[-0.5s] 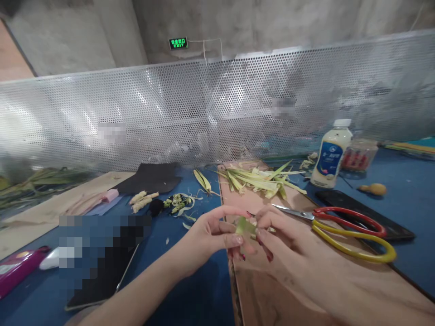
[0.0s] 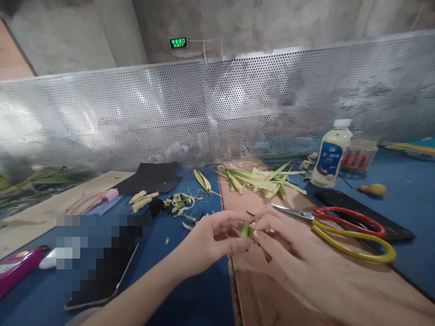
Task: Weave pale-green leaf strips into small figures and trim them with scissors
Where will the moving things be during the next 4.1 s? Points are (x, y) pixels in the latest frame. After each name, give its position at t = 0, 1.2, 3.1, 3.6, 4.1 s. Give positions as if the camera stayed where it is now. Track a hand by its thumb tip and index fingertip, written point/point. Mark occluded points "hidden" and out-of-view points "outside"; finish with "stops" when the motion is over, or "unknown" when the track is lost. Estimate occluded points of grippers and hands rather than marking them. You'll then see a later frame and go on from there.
small rolled green leaf piece: (247, 231) (244, 234) (231, 214) (229, 213) (234, 220)
scissors with red and yellow handles: (336, 228) (336, 228) (327, 224) hidden hidden
left hand: (251, 246)/(254, 223) (244, 248)/(254, 229) (237, 219)/(230, 220) (235, 219)/(230, 217) (239, 229)/(236, 222)
right hand: (260, 229)/(258, 244) (248, 236)/(251, 232) (332, 217)/(319, 214) unknown

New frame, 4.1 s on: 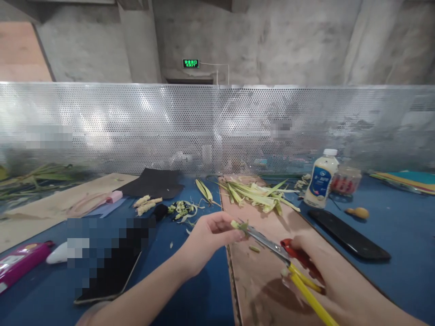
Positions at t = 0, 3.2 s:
left hand: (245, 234)/(242, 229) (249, 242)/(250, 236)

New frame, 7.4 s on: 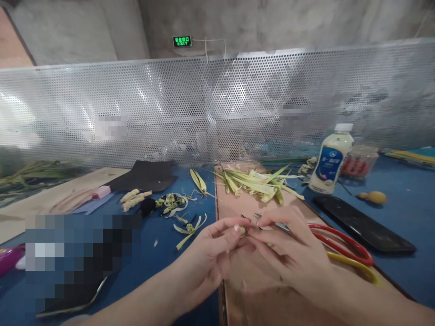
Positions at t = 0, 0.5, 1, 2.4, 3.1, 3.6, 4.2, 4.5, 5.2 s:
small rolled green leaf piece: (242, 230) (244, 231) (243, 231) (239, 242) (239, 241) (241, 232) stops
left hand: (243, 228)/(247, 223) (240, 229)/(243, 220) (237, 227)/(246, 218) (237, 238)/(251, 225) (236, 238)/(248, 218) (235, 224)/(241, 215) (236, 227)/(241, 216) (236, 226)/(240, 222) (232, 221)/(238, 222)
right hand: (261, 236)/(251, 239) (260, 246)/(249, 253) (257, 243)/(247, 248) (251, 253)/(246, 258) (248, 240)/(249, 251) (253, 244)/(244, 251) (251, 245)/(230, 242) (250, 245)/(234, 248) (255, 251)/(240, 257)

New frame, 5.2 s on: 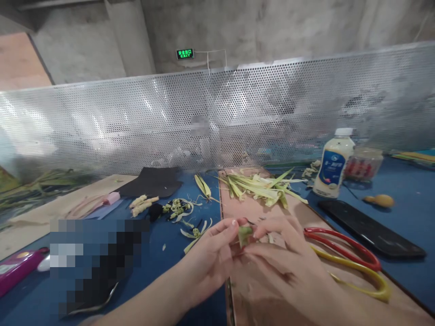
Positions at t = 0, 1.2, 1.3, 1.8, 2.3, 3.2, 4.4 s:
small rolled green leaf piece: (245, 235) (250, 239) (251, 240) (254, 248) (252, 250) (249, 236) (246, 233)
left hand: (237, 224)/(242, 226) (247, 237)/(250, 233) (249, 238)/(248, 237) (255, 247)/(255, 243) (254, 250)/(252, 227) (246, 229)/(251, 225) (246, 232)/(248, 234)
right hand: (260, 253)/(245, 259) (269, 237)/(259, 236) (268, 238)/(258, 238) (263, 241)/(254, 245) (251, 237)/(251, 241) (248, 239)/(246, 240) (247, 234)/(241, 243)

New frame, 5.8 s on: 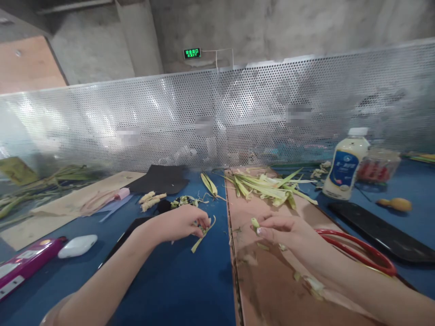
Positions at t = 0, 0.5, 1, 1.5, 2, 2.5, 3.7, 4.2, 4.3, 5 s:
small rolled green leaf piece: (256, 224) (259, 218) (262, 217) (249, 252) (254, 237) (254, 246) (257, 234) (254, 240) (253, 244) (256, 234)
woven leaf figure with loose strips: (203, 232) (225, 210) (237, 211) (219, 195) (230, 206) (247, 223) (241, 223) (239, 224) (238, 226) (237, 221)
left hand: (204, 235)/(209, 233) (227, 213)/(225, 207) (235, 213)/(235, 217) (218, 197)/(222, 197) (230, 209)/(235, 207) (247, 226)/(248, 227) (244, 220)/(235, 223) (240, 212)/(233, 232) (237, 210)/(230, 232) (231, 213)/(227, 231)
right hand: (256, 229)/(255, 234) (258, 221)/(259, 228) (264, 223)/(265, 228) (250, 259)/(251, 265) (257, 246)/(254, 245) (255, 256)/(249, 257) (261, 242)/(253, 238) (258, 248)/(253, 248) (258, 252)/(252, 251) (256, 240)/(256, 246)

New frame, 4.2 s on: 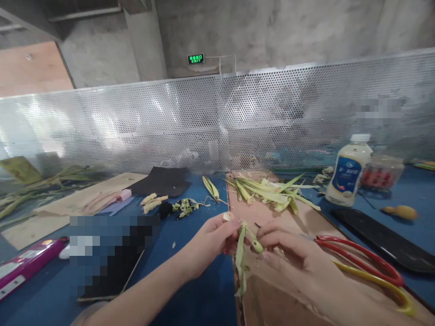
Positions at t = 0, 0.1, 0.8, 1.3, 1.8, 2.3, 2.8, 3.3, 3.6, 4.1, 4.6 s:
small rolled green leaf piece: (257, 245) (256, 249) (258, 239) (259, 233) (257, 243) (257, 249) (259, 244) (259, 248) (260, 252) (260, 230) (259, 230)
woven leaf figure with loose strips: (243, 228) (242, 230) (240, 225) (244, 225) (247, 229) (248, 231) (246, 232) (251, 233) stops
left hand: (243, 216)/(235, 236) (239, 215)/(232, 237) (233, 217)/(230, 235) (236, 233)/(236, 224) (229, 242)/(240, 225) (247, 238)/(248, 231) (228, 226)/(246, 228) (251, 252)/(254, 231) (258, 256)/(249, 234) (248, 242)/(249, 234) (248, 236)/(256, 229)
right hand: (261, 254)/(256, 253) (261, 257)/(254, 256) (259, 245)/(259, 251) (261, 240)/(258, 241) (258, 252)/(255, 252) (262, 258)/(256, 259) (262, 249)/(258, 255) (263, 254)/(257, 259) (265, 260)/(256, 261) (264, 236)/(258, 238) (263, 237)/(255, 237)

